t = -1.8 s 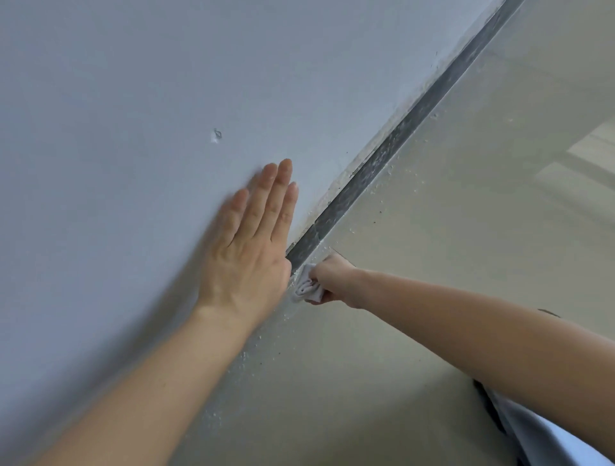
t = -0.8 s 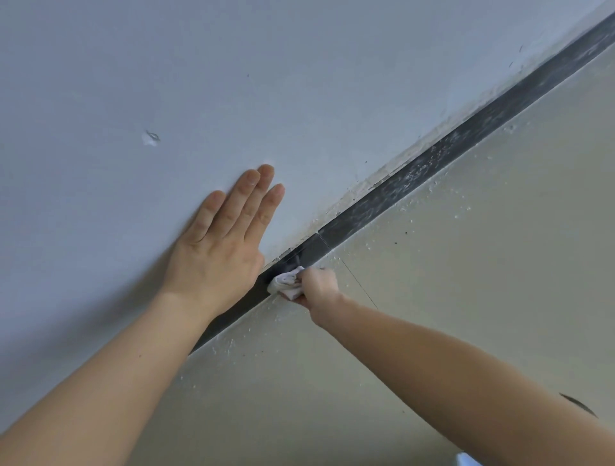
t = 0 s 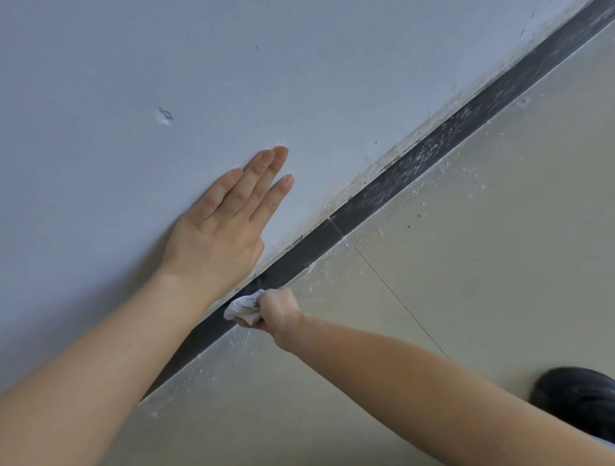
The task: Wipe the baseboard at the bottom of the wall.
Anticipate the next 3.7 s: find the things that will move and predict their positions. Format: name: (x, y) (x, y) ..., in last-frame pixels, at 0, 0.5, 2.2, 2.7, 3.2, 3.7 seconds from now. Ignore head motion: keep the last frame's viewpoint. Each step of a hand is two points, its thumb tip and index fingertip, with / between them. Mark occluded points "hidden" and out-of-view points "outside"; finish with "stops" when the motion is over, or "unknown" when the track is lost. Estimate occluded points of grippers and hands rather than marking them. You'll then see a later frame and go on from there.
small white cleaning cloth: (244, 308) (351, 227) (430, 150) (390, 194) (403, 201) (491, 121)
left hand: (249, 216)/(291, 166) (255, 217)/(292, 164) (341, 150)/(395, 82) (355, 128)/(399, 65) stops
right hand: (259, 302)/(257, 310) (355, 240)/(337, 226) (448, 153)/(434, 149) (393, 186)/(407, 188) (416, 195)/(418, 190) (487, 132)/(501, 133)

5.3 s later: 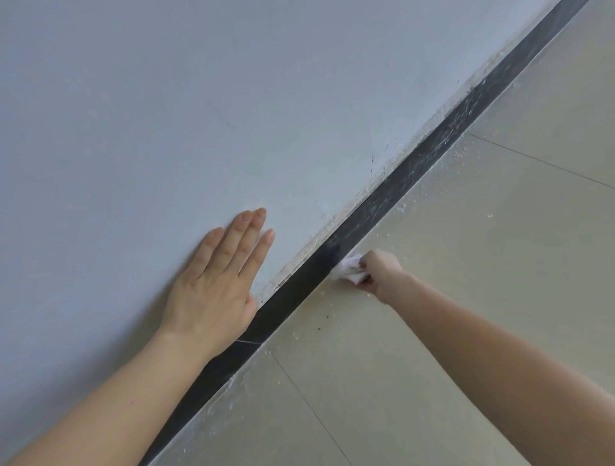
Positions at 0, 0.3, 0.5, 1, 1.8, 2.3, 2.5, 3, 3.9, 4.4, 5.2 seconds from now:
small white cleaning cloth: (349, 269) (362, 224) (386, 226) (427, 208) (430, 185) (469, 173) (449, 184) (393, 241) (406, 198) (349, 240) (367, 229)
left hand: (242, 281)/(265, 222) (254, 257)/(278, 199) (285, 235)/(306, 177) (306, 135)/(357, 56) (326, 79)/(358, 17) (398, 65)/outside (384, 76)/outside (358, 125)/(381, 64) (357, 126)/(378, 65) (350, 135)/(380, 69) (341, 153)/(383, 68)
right hand: (348, 263)/(353, 262) (369, 213)/(371, 227) (399, 218)/(397, 216) (430, 199)/(430, 194) (413, 165)/(426, 162) (460, 157)/(475, 154) (442, 168)/(450, 165) (397, 232)/(393, 238) (410, 194)/(401, 193) (361, 228)/(353, 232) (378, 221)/(370, 223)

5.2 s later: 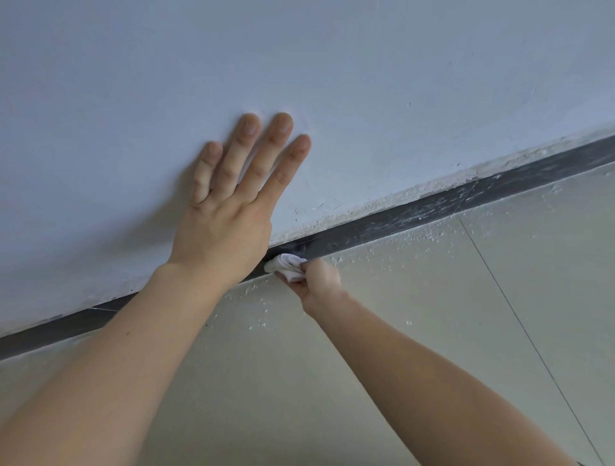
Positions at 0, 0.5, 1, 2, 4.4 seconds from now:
small white cleaning cloth: (285, 266) (430, 226) (290, 262) (415, 212) (532, 182)
left hand: (244, 198)/(301, 133) (256, 195)/(300, 127) (253, 205)/(299, 129) (267, 208)/(298, 128) (549, 87)/outside
right hand: (296, 266)/(298, 259) (432, 238)/(425, 225) (304, 257)/(318, 254) (430, 215)/(423, 206) (537, 192)/(534, 178)

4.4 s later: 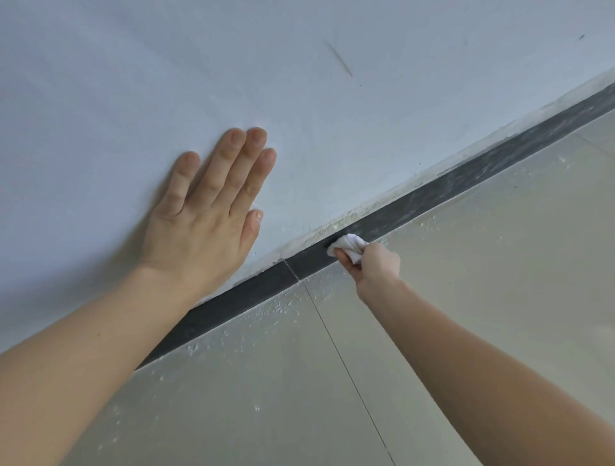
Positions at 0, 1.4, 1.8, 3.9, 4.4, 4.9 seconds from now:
small white cleaning cloth: (348, 247) (340, 257) (259, 286) (413, 239) (393, 233) (374, 228)
left hand: (259, 202)/(263, 137) (259, 201)/(265, 138) (257, 203)/(264, 141) (402, 135)/(445, 72) (391, 137)/(450, 77) (386, 142)/(443, 81)
right hand: (352, 256)/(350, 243) (355, 252)/(364, 243) (274, 280)/(274, 274) (430, 239)/(428, 231) unknown

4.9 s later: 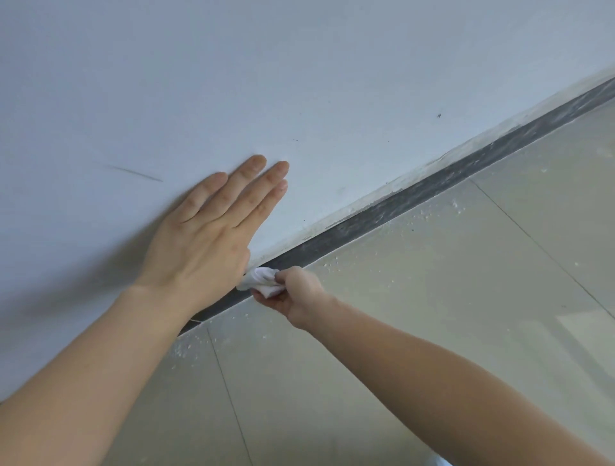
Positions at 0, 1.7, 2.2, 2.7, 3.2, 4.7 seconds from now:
small white cleaning cloth: (261, 281) hidden (355, 238) (433, 218) (420, 189) (351, 256)
left hand: (236, 223)/(285, 170) (246, 223)/(291, 171) (331, 195)/(377, 146) (386, 136)/(438, 78) (387, 135)/(431, 84) (380, 143)/(425, 90)

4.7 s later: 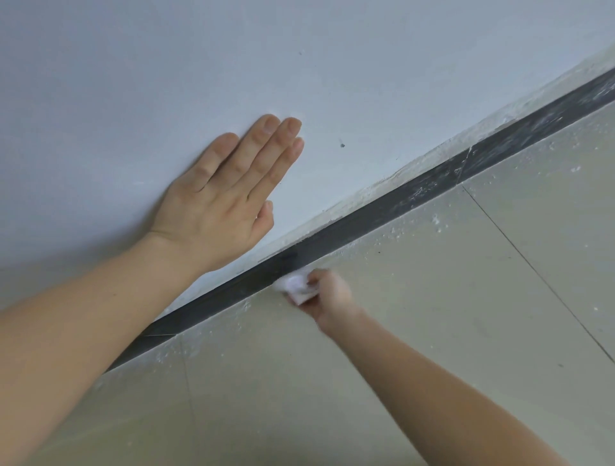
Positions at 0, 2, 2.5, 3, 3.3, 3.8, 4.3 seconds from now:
small white cleaning cloth: (295, 286) (394, 210) (407, 225) (531, 153) (572, 111) (603, 147) (440, 205)
left hand: (267, 188)/(295, 129) (292, 194)/(310, 120) (390, 111)/outside (393, 109)/(462, 12) (386, 101)/outside outside (516, 18)/outside
right hand: (302, 291)/(292, 283) (408, 205)/(404, 201) (409, 223)/(408, 219) (540, 140)/(551, 127) (586, 93)/(596, 73) (607, 144)/outside (448, 202)/(434, 205)

